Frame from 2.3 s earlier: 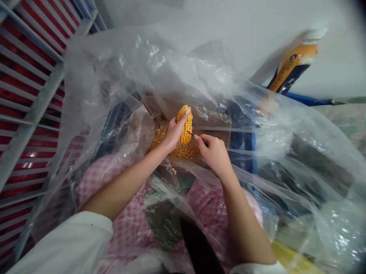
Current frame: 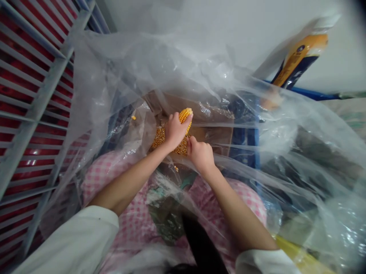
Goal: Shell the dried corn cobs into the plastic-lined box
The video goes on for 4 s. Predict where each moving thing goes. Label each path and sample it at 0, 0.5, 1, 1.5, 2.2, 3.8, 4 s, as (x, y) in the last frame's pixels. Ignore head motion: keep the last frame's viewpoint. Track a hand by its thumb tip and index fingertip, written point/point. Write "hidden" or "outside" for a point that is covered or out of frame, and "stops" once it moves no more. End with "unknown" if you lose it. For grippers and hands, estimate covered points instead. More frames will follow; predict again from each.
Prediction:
dried yellow corn cob: (183, 122) (187, 130) (182, 121) (186, 119) (193, 117) hidden (184, 125)
small green-handled screwdriver: (189, 140) (198, 138) (196, 132) (201, 130) (203, 134) (209, 132) (209, 127)
left hand: (192, 114)/(184, 120) (198, 113)/(199, 122) (174, 105)/(182, 110) unknown
right hand: (189, 141)/(190, 145) (195, 137)/(198, 146) (196, 132)/(197, 141) (201, 129)/(200, 138) (201, 132)/(204, 145) (205, 130)/(208, 141) (208, 127)/(215, 140)

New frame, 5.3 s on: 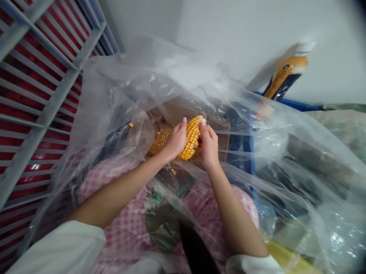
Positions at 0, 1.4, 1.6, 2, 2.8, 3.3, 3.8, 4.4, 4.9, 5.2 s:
dried yellow corn cob: (191, 138) (186, 131) (185, 127) (186, 127) (187, 129) (186, 127) (188, 130) (190, 134) (190, 133) (188, 129)
small green-handled screwdriver: (207, 124) (214, 123) (203, 130) (201, 138) (198, 129) (203, 133) (202, 130) (207, 127) (208, 130) (208, 126)
left hand: (186, 118)/(195, 127) (183, 111)/(193, 121) (179, 108)/(187, 116) (179, 107)/(187, 115) (177, 114)/(185, 115) (174, 113)/(187, 116) (177, 115)/(188, 117) (181, 119)/(195, 121) (182, 116)/(194, 121) (184, 117)/(197, 115)
right hand: (200, 127)/(191, 130) (210, 122)/(201, 127) (195, 130)/(197, 134) (191, 135)/(192, 131) (194, 132)/(189, 126) (206, 126)/(190, 124) (197, 129)/(190, 127) (203, 127)/(194, 132) (201, 128)/(196, 131) (200, 129)/(197, 120)

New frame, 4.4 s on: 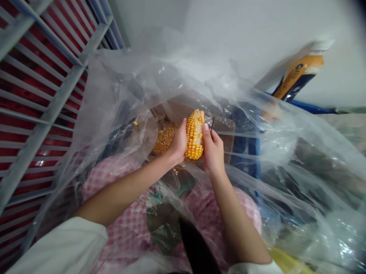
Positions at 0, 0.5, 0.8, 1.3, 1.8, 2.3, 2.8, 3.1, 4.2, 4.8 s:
dried yellow corn cob: (194, 135) (195, 133) (192, 129) (192, 134) (185, 129) (190, 131) (190, 134) (189, 135) (193, 135) (190, 135)
small green-handled screwdriver: (212, 128) (214, 131) (214, 126) (204, 135) (200, 139) (205, 142) (202, 145) (202, 144) (204, 142) (202, 137)
left hand: (186, 119)/(200, 120) (187, 116)/(199, 121) (188, 117)/(203, 115) (186, 118)/(199, 119) (181, 117)/(196, 111) (184, 117)/(197, 115) (183, 121)/(195, 122) (183, 122)/(193, 124) (191, 119)/(201, 123) (188, 119)/(199, 122)
right hand: (208, 128)/(199, 132) (207, 128)/(201, 132) (206, 130)/(203, 120) (194, 138)/(195, 124) (194, 136)/(191, 129) (205, 126)/(191, 128) (199, 131)/(191, 131) (198, 132)/(190, 135) (206, 124)/(195, 136) (207, 125)/(193, 132)

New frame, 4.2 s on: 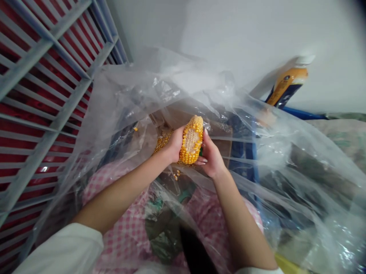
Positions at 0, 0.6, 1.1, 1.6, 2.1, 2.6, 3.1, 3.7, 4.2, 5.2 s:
dried yellow corn cob: (192, 141) (188, 141) (185, 130) (195, 134) (197, 131) (199, 130) (192, 128) (203, 143) (198, 145) (201, 141)
small green-handled screwdriver: (202, 148) (200, 142) (195, 153) (202, 144) (208, 135) (210, 134) (211, 137) (214, 130) (209, 132) (210, 129)
left hand: (189, 126)/(199, 130) (187, 126)/(198, 129) (174, 114)/(188, 117) (188, 115)/(196, 116) (191, 119)/(196, 124) (199, 124)/(200, 128) (188, 113)/(198, 119) (197, 130)/(205, 137) (189, 129)/(197, 137) (193, 127)/(200, 141)
right hand: (204, 130)/(193, 142) (205, 131)/(192, 138) (197, 136)/(188, 142) (191, 141)/(192, 144) (189, 143)/(193, 141) (191, 142)/(199, 141) (200, 136)/(197, 135) (202, 132)/(201, 136) (196, 132)/(200, 140) (200, 129)/(204, 139)

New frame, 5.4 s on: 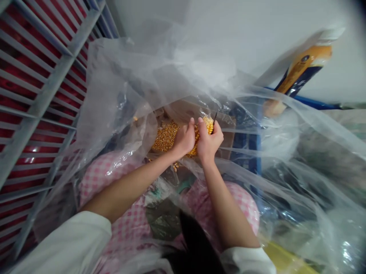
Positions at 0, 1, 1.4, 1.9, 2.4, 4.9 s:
dried yellow corn cob: (201, 135) (200, 139) (202, 138) (196, 137) (207, 135) (215, 136)
small green-handled screwdriver: (215, 120) (215, 125) (213, 123) (210, 121) hidden (226, 109)
left hand: (193, 117)/(198, 134) (195, 125)/(198, 139) (193, 118)/(200, 139) (190, 119)/(197, 135) (201, 118)/(204, 136) (210, 148)/(208, 147)
right hand: (202, 120)/(205, 131) (204, 123)/(205, 133) (211, 122)/(207, 129) (198, 124)/(201, 128) (213, 118)/(212, 124) (224, 115)/(216, 120)

